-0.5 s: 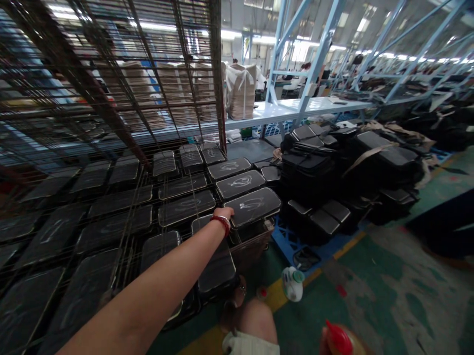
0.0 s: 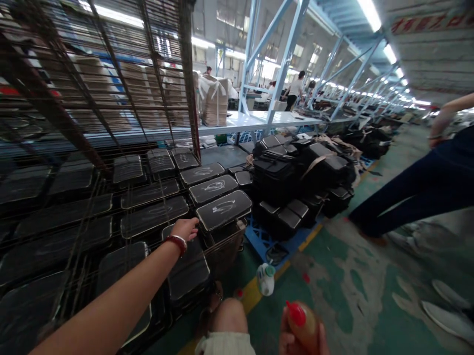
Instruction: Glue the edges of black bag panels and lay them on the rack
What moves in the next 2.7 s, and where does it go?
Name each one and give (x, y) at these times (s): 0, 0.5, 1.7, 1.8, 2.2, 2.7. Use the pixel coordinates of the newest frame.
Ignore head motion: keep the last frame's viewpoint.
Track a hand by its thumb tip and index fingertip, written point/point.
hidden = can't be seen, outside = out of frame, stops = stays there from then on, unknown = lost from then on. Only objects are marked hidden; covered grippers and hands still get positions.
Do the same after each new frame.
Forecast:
amber glue bottle with red nozzle: hidden hidden outside outside (3, 345) (47, 283)
left hand: (201, 219)/(198, 222) outside/(174, 345) outside outside (23, 347)/(6, 325) (61, 292)/(44, 275)

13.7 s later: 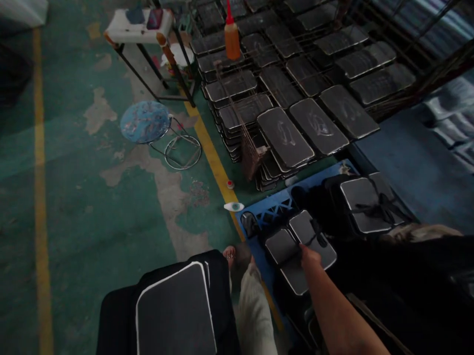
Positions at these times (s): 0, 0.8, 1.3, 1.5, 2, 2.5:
tied double stack of black panels: hidden (304, 247) (296, 206) stops

